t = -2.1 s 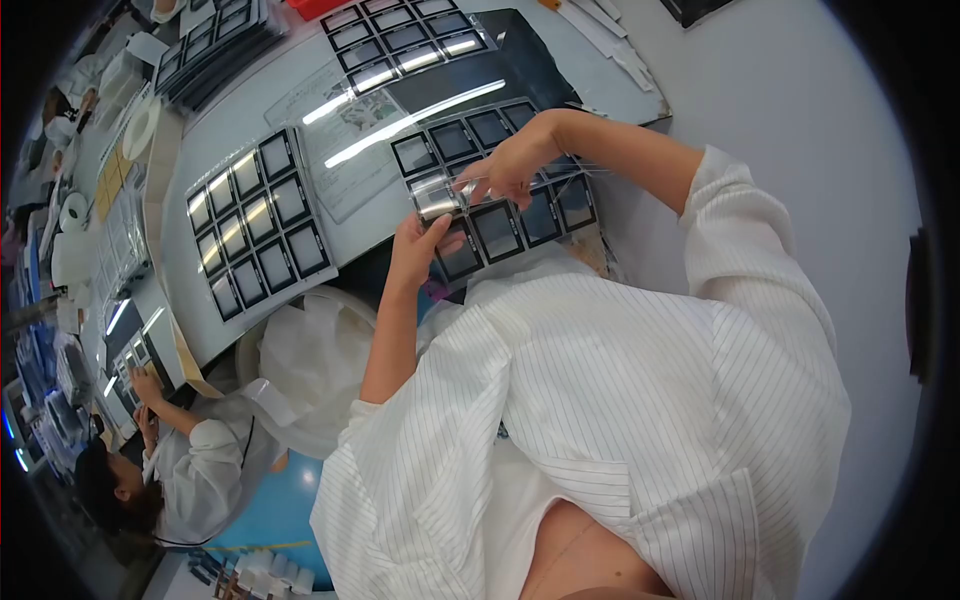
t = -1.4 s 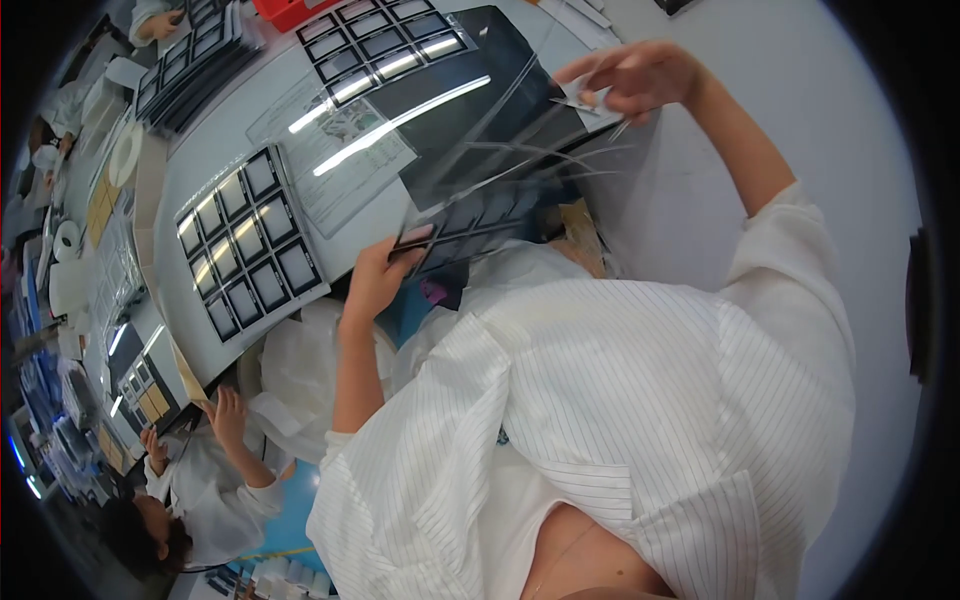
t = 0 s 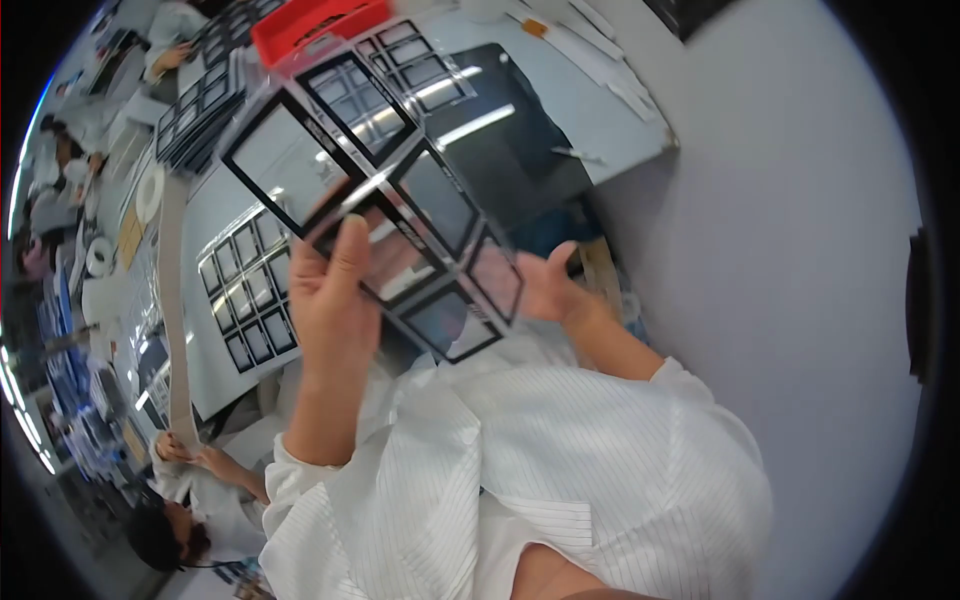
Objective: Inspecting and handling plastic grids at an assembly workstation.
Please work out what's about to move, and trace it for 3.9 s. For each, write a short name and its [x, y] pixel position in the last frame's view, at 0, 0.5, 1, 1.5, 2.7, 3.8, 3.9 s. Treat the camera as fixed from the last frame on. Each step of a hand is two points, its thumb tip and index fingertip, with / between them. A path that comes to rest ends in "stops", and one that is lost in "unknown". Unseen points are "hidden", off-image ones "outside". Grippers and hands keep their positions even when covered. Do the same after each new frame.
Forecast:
clear sheet with black frames: [382, 210] [382, 97] [380, 89] stops
left hand: [341, 236]/[344, 191] [333, 177]/[345, 181] [338, 149]/[348, 163] [338, 150]/[334, 167] [256, 355]/[245, 365] [244, 365]/[251, 372] [240, 369]/[245, 367]
right hand: [540, 236]/[486, 240] [427, 34]/[431, 41] [415, 35]/[428, 43] [415, 34]/[433, 24] [287, 225]/[277, 175] stops

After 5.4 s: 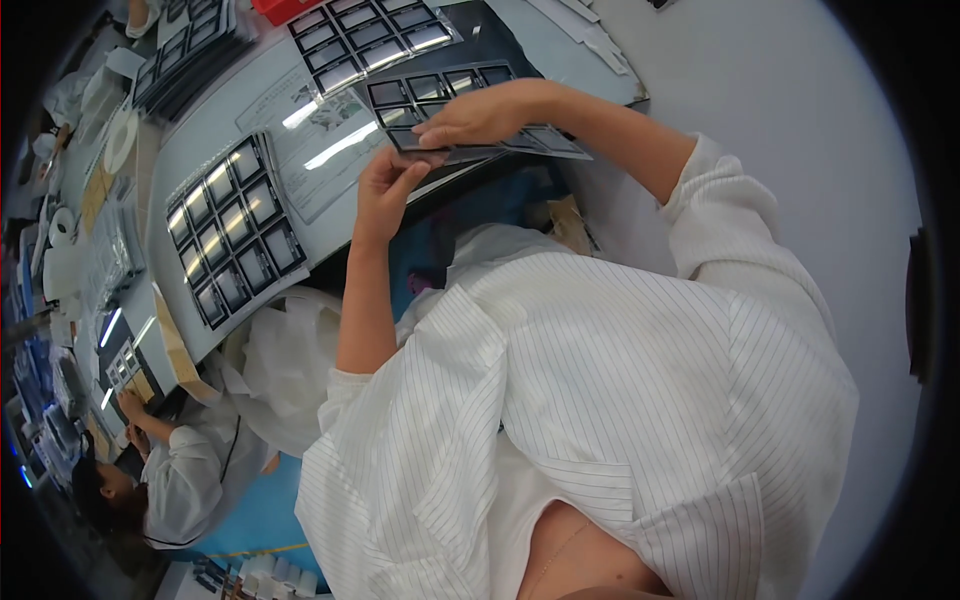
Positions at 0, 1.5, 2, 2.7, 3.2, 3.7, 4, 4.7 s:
clear sheet with black frames: [465, 112] [445, 209] [362, 188] [435, 42] outside [383, 8] [358, 27] [360, 36]
clear plastic trim: [487, 142] [572, 109] hidden hidden hidden hidden hidden hidden
left hand: [419, 168]/[420, 167] [384, 244]/[389, 239] [255, 213]/[260, 199] [331, 147]/[354, 129] [341, 108]/[330, 110] [329, 88]/[332, 93] [300, 86]/[299, 94] [307, 85]/[303, 95]
right hand: [422, 147]/[433, 133] [676, 5]/outside [617, 276]/[626, 257] [540, 48]/[516, 49] outside outside outside [403, 5]/[413, 1]

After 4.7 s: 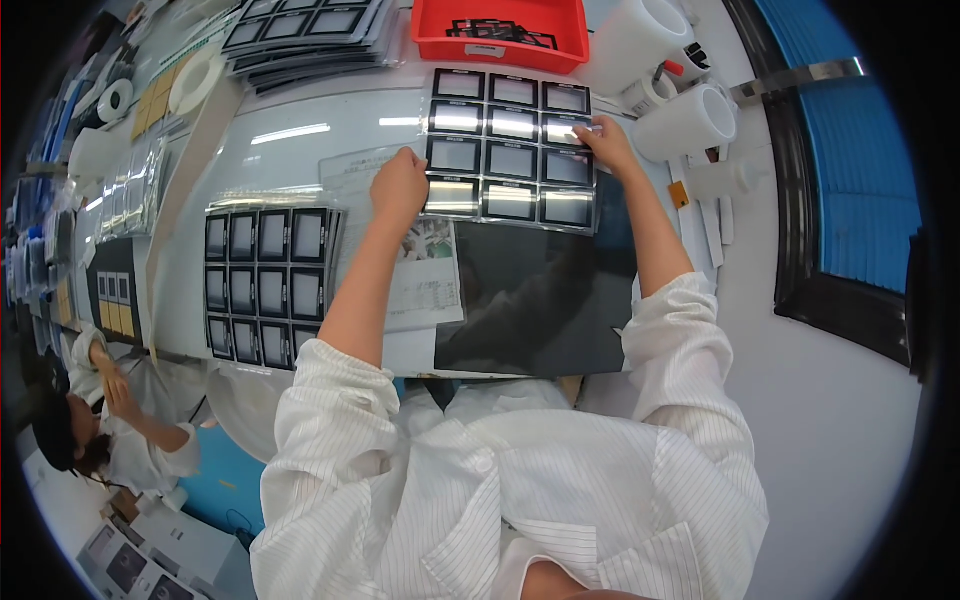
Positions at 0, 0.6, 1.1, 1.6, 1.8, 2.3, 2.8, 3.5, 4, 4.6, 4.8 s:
clear sheet with black frames: [267, 285] [267, 285] [249, 297] [260, 319] [379, 317] [487, 402] [487, 409] [494, 390] [499, 369] [348, 444] [373, 440]
clear plastic trim: hidden hidden hidden hidden hidden hidden [527, 401] [521, 408] [544, 433] hidden hidden
left hand: [423, 162]/[413, 168] [381, 255]/[369, 243] [325, 310]/[291, 302] [280, 371]/[264, 381] [336, 399]/[334, 391] [450, 408]/[457, 410] [451, 395]/[457, 390] [448, 387]/[454, 375] [447, 381]/[456, 365] [308, 447]/[324, 414] [331, 447]/[349, 405]
right hand: [573, 126]/[586, 121] [392, 218]/[394, 190] [331, 240]/[345, 180] [342, 215]/[344, 184] [503, 237]/[503, 209] [449, 433]/[474, 346] [506, 389]/[524, 364] [524, 434]/[502, 379] [569, 455]/[535, 401] [619, 474]/[627, 456] [533, 455]/[552, 446]

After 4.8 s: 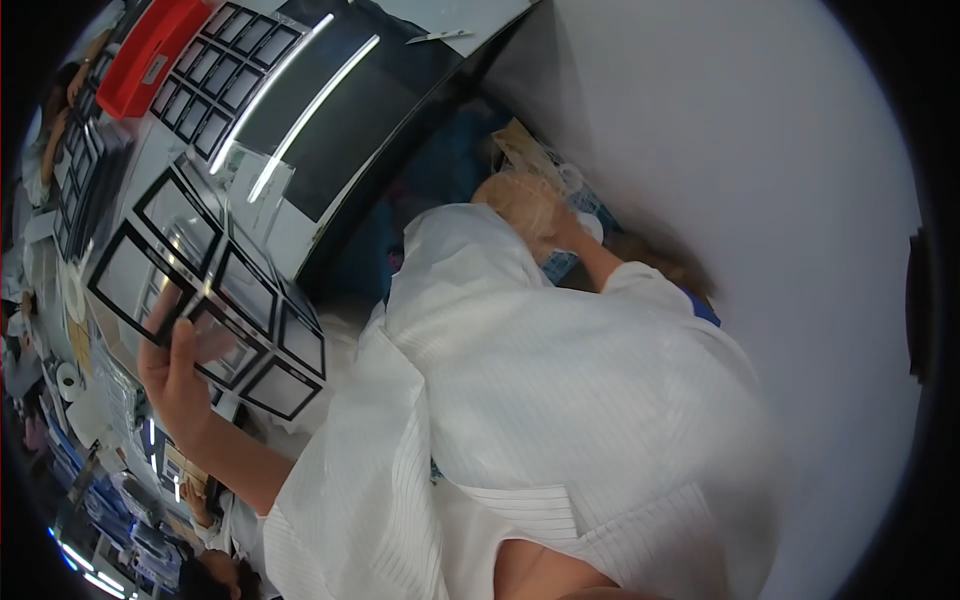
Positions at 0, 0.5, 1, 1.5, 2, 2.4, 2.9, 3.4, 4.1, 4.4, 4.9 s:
clear sheet with black frames: [218, 292] [258, 163] [225, 78] [234, 80] [223, 82] stops
clear sheet with black frames: [206, 311] [206, 311] [206, 311] [206, 311] [206, 311] [214, 310] [212, 307] [218, 309] [209, 298] [222, 297] [223, 299]
left hand: [184, 323]/[179, 284] [204, 274]/[199, 237] [205, 165]/[209, 165] [213, 155]/[218, 163] [217, 161]/[210, 179] [226, 283]/[208, 293] [231, 284]/[215, 298] [240, 284]/[228, 294] [217, 302]/[205, 314] [216, 391]/[213, 394] [222, 396]/[222, 409]
right hand: [549, 222]/[556, 199] [358, 81]/[343, 89] [244, 15]/outside [251, 25]/[258, 7] [231, 40]/[226, 16] [209, 253]/[183, 221] [209, 252]/[182, 217] [216, 251]/[183, 216] [194, 237]/[177, 208] [204, 242]/[179, 206] [172, 243]/[170, 224]

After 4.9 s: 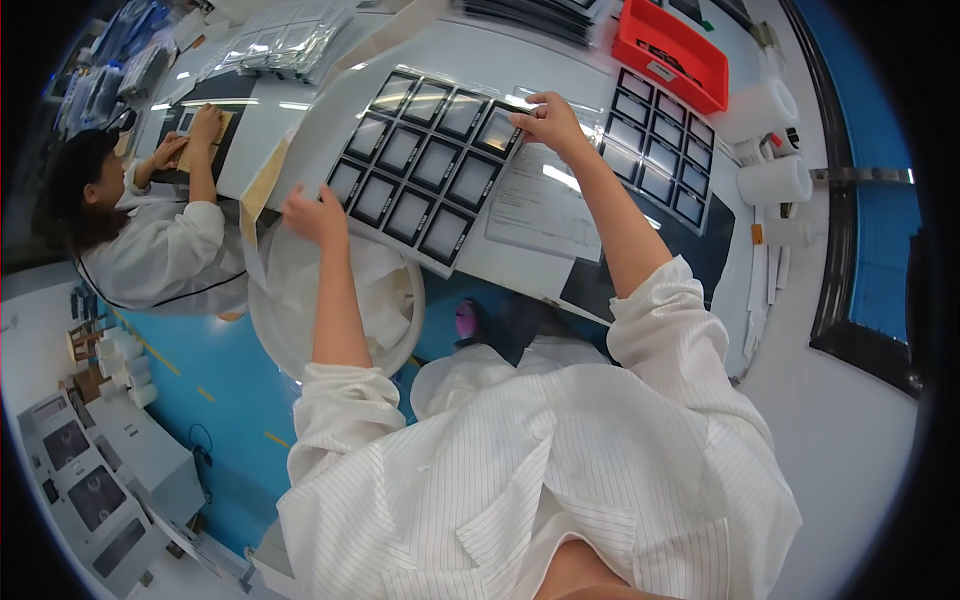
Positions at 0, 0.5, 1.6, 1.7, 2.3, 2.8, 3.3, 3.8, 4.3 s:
clear sheet with black frames: [425, 165] [426, 169] [529, 195] [550, 210] [654, 297] [655, 325] [631, 329] [619, 313] [571, 322]
clear plastic trim: hidden hidden hidden hidden hidden [674, 303] [651, 345] [622, 340] [739, 355]
left hand: [322, 188]/[305, 190] [430, 234]/[406, 208] [499, 319]/[497, 316] [502, 316]/[503, 318] [613, 333]/[616, 339] [583, 334]/[588, 330] [572, 322]/[576, 325] [561, 307]/[565, 306] [527, 304]/[531, 303]
right hand: [511, 119]/[524, 110] [522, 122]/[524, 116] [594, 248]/[595, 224] [614, 261]/[614, 237] [605, 365]/[637, 292] [686, 299]/[683, 283] [626, 362]/[619, 320] [640, 357]/[614, 338] [796, 366]/[785, 329]

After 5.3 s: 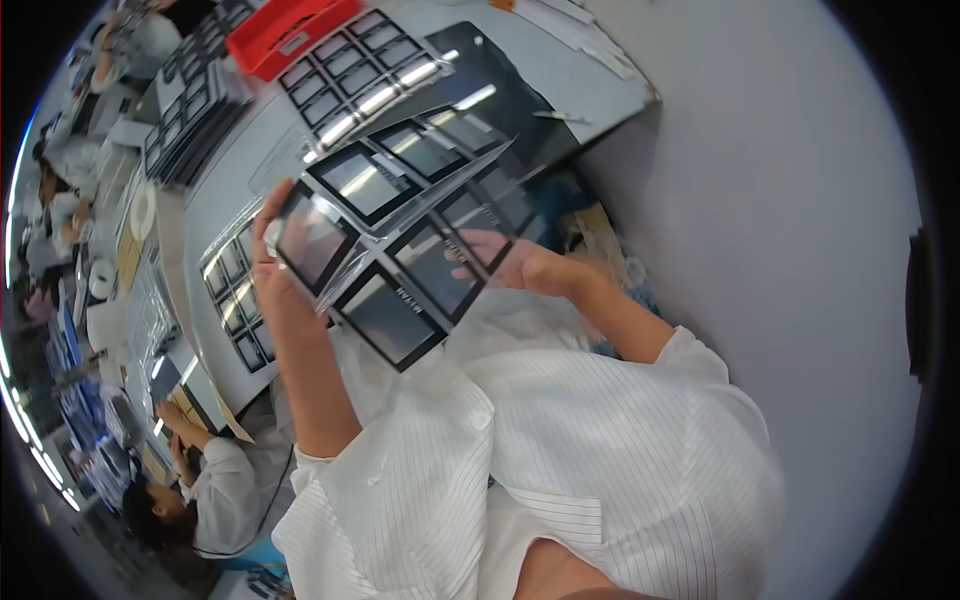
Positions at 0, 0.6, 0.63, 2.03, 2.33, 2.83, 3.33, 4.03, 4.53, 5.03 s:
clear sheet with black frames: [405, 232] [379, 128] [382, 130] [351, 84] [352, 84] [353, 85] [346, 85] [370, 104] [454, 240] [451, 243]
stack of black-framed sheets: [357, 75] [357, 75] [357, 75] [357, 75] [357, 75] [346, 82] [339, 81] [365, 97] [448, 236] [445, 241]
small metal tool: [559, 115] [559, 115] [559, 115] [559, 115] [559, 115] hidden hidden hidden [549, 137] [525, 117]
left hand: [298, 229]/[284, 192] [332, 239]/[339, 222] [325, 239]/[332, 221] [305, 146]/[305, 154] [307, 147]/[305, 154] [316, 138]/[301, 150] [319, 140]/[298, 150] [319, 153]/[323, 166] [417, 302]/[419, 300] [408, 302]/[414, 300]
right hand: [519, 260]/[474, 235] [464, 83]/[437, 83] [467, 68]/[440, 71] [383, 33]/[399, 31] [385, 32]/[403, 26] [430, 55]/[450, 55] [395, 56]/[414, 65] [419, 83]/[421, 79] [561, 131]/[563, 115] [535, 122]/[535, 119]

